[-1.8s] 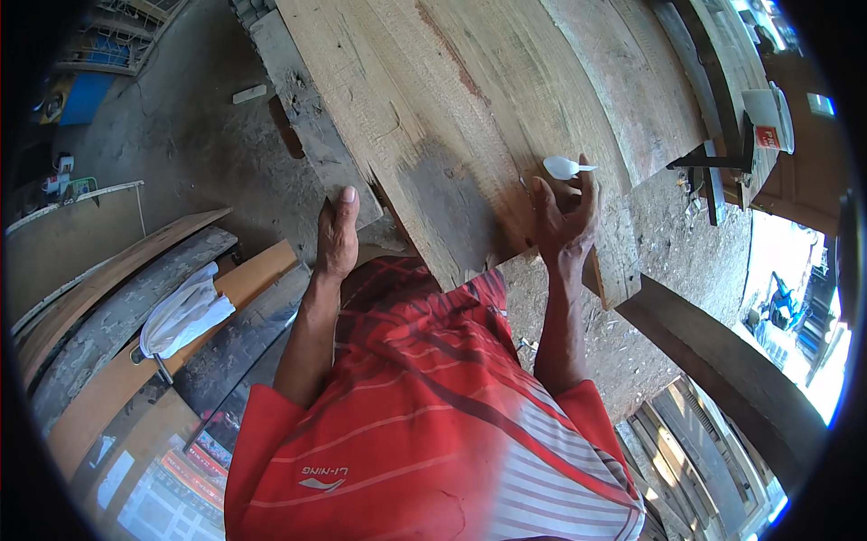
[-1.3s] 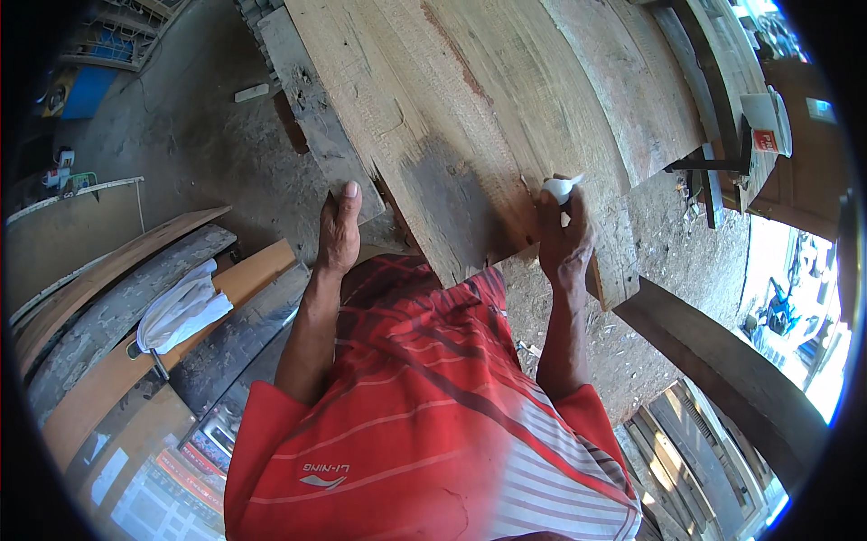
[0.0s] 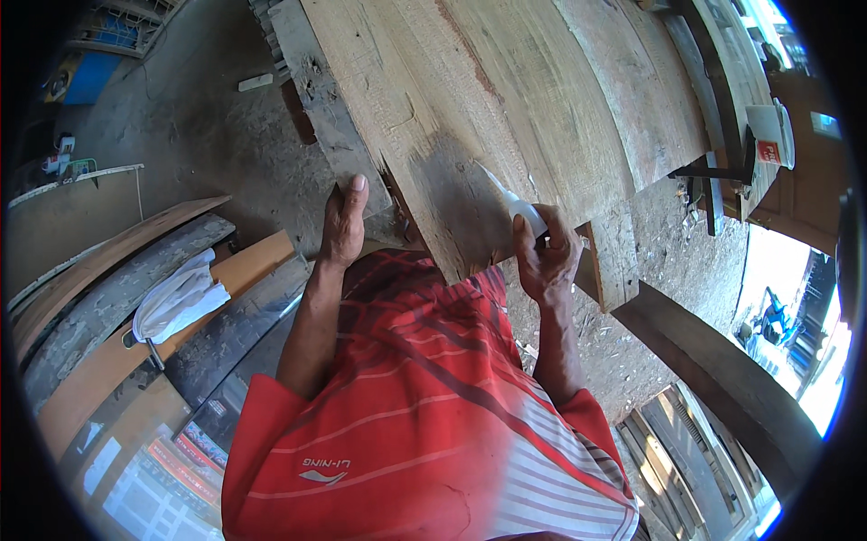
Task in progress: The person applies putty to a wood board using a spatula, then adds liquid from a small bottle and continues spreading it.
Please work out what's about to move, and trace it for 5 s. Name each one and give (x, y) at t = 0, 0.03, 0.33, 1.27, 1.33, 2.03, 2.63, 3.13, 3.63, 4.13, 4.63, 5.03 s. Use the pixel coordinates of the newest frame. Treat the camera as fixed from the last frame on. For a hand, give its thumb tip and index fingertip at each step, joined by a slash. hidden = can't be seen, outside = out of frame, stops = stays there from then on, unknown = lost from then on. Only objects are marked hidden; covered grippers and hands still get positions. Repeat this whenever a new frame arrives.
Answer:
small white squeeze bottle with nozzle: (526, 215) (525, 215) (525, 214) (524, 211) (524, 211) (531, 211) (589, 207) (582, 271) (585, 334) (549, 371) (536, 417) (583, 416)
left hand: (357, 175)/(369, 192) (357, 174)/(369, 192) (358, 175)/(366, 194) (358, 176)/(365, 196) (359, 176)/(366, 193) (349, 180)/(356, 183) (342, 221)/(371, 217) (420, 291)/(412, 282) (509, 315)/(494, 276) (530, 473)/(530, 431) outside outside
right hand: (515, 221)/(526, 214) (515, 220)/(526, 213) (515, 218)/(526, 211) (514, 216)/(526, 211) (514, 216)/(525, 211) (521, 222)/(528, 208) (569, 216)/(585, 201) (566, 277)/(577, 259) (574, 336)/(579, 324) (542, 371)/(548, 360) (529, 416)/(536, 405) (573, 414)/(581, 406)

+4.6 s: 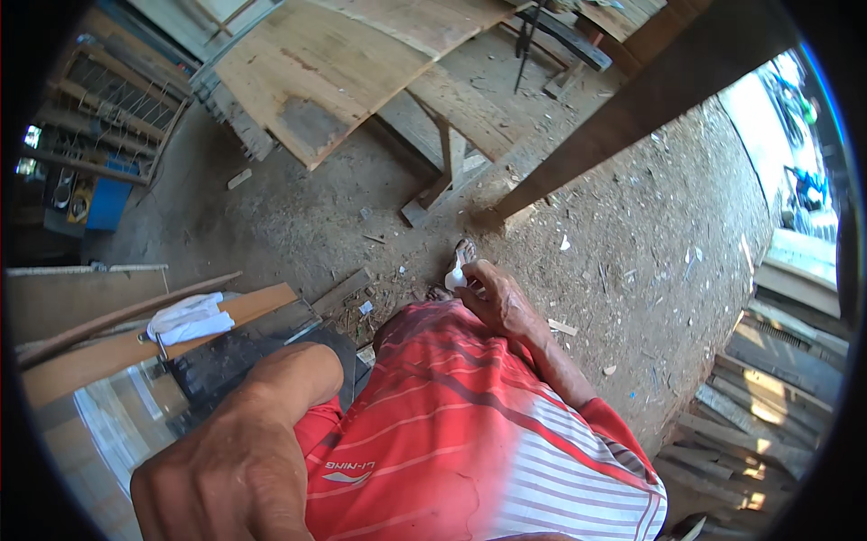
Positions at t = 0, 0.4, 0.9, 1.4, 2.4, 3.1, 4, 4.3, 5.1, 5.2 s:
small white squeeze bottle with nozzle: (455, 279) (542, 279) (669, 262) (674, 206) (694, 90) outside outside outside outside outside
right hand: (461, 292)/(464, 277) (542, 291)/(547, 278) (668, 268)/(674, 261) (675, 213)/(678, 207) (696, 96)/(695, 92) outside outside outside outside outside

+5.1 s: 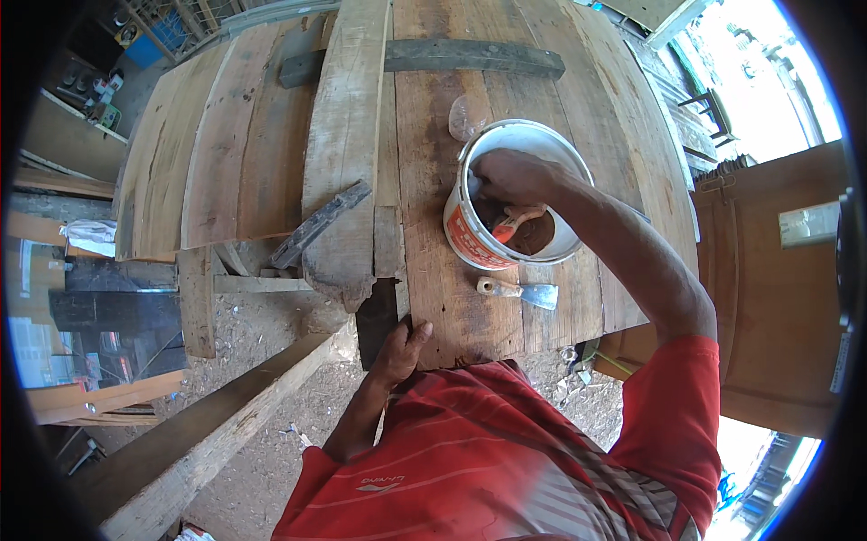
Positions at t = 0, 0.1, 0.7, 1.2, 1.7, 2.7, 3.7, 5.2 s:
left hand: (428, 323)/(428, 322) (426, 324)/(425, 323) (424, 319)/(426, 314) (434, 315)/(434, 324) (348, 311)/(358, 318) (242, 223)/(249, 220) (236, 210)/(243, 216) (231, 212)/(243, 214)
right hand: (486, 193)/(479, 185) (484, 193)/(479, 185) (512, 197)/(511, 178) (617, 306)/(618, 298) (632, 320)/(642, 312) (544, 367)/(540, 369) (529, 369)/(528, 374) (505, 377)/(501, 380)

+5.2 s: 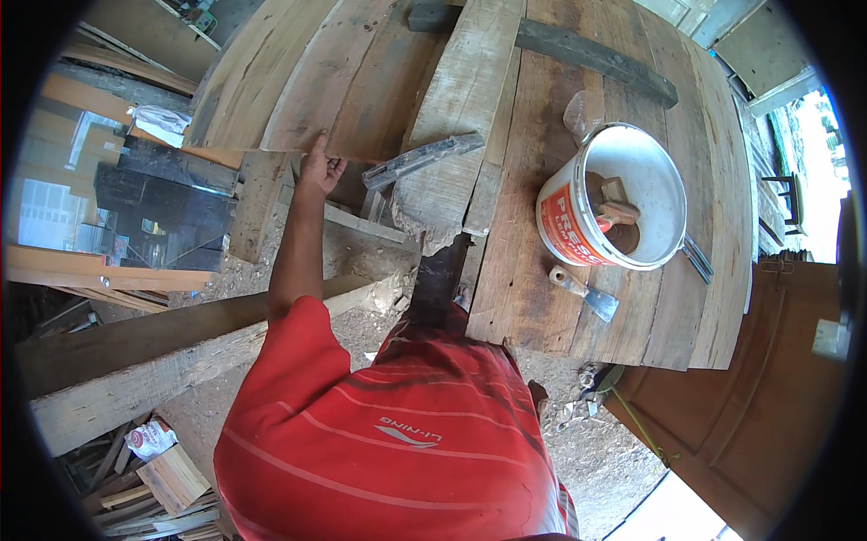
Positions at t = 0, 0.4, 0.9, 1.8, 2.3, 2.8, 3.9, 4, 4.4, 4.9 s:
right hand: (526, 379)/(521, 381) (526, 378)/(522, 380) (526, 377)/(523, 378) (507, 377)/(512, 375) (514, 369)/(512, 371) (509, 371)/(507, 373) (502, 373)/(507, 373) (500, 374)/(507, 375) (503, 377)/(507, 378) (502, 373)/(500, 377)

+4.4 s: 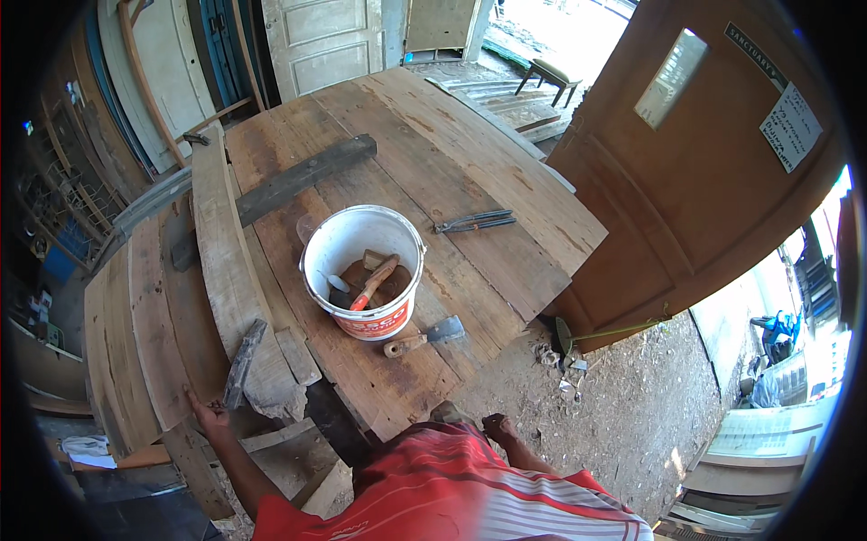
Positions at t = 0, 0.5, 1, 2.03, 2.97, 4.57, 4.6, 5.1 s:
left hand: (184, 388)/(195, 386) (185, 389)/(193, 384) (195, 384)/(203, 375) (200, 401)/(204, 389) (391, 440)/(393, 446) (480, 323)/(480, 325) (483, 321)/(483, 324) (485, 327)/(484, 333)
right hand: (479, 429)/(483, 427) (473, 429)/(477, 432) (482, 417)/(483, 418) (487, 425)/(489, 424) (525, 431)/(526, 432) (567, 427)/(563, 428) (571, 420)/(567, 421) (589, 348)/(590, 343)

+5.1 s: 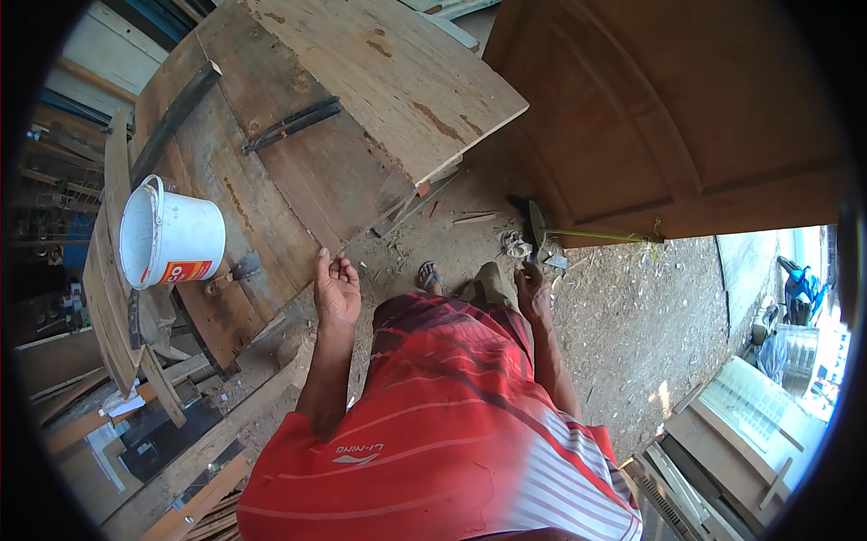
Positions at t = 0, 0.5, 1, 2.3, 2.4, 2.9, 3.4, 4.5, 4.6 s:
putty knife with wooden handle: (232, 275) (232, 275) (232, 275) (232, 275) (232, 275) (232, 275) (232, 275) (300, 213) (330, 175)
left hand: (319, 250)/(329, 253) (316, 253)/(322, 252) (324, 258)/(333, 251) (339, 255)/(347, 243) (339, 255)/(346, 242) (338, 255)/(348, 243) (355, 274)/(361, 269) (306, 218)/(296, 204) (335, 179)/(325, 161)
right hand: (518, 269)/(526, 260) (485, 127)/(495, 95) (446, 173)/(450, 132) (339, 245)/(316, 232) (338, 244)/(315, 231) (341, 248)/(316, 230) (335, 242)/(317, 232) (338, 237)/(312, 186) (354, 206)/(337, 153)

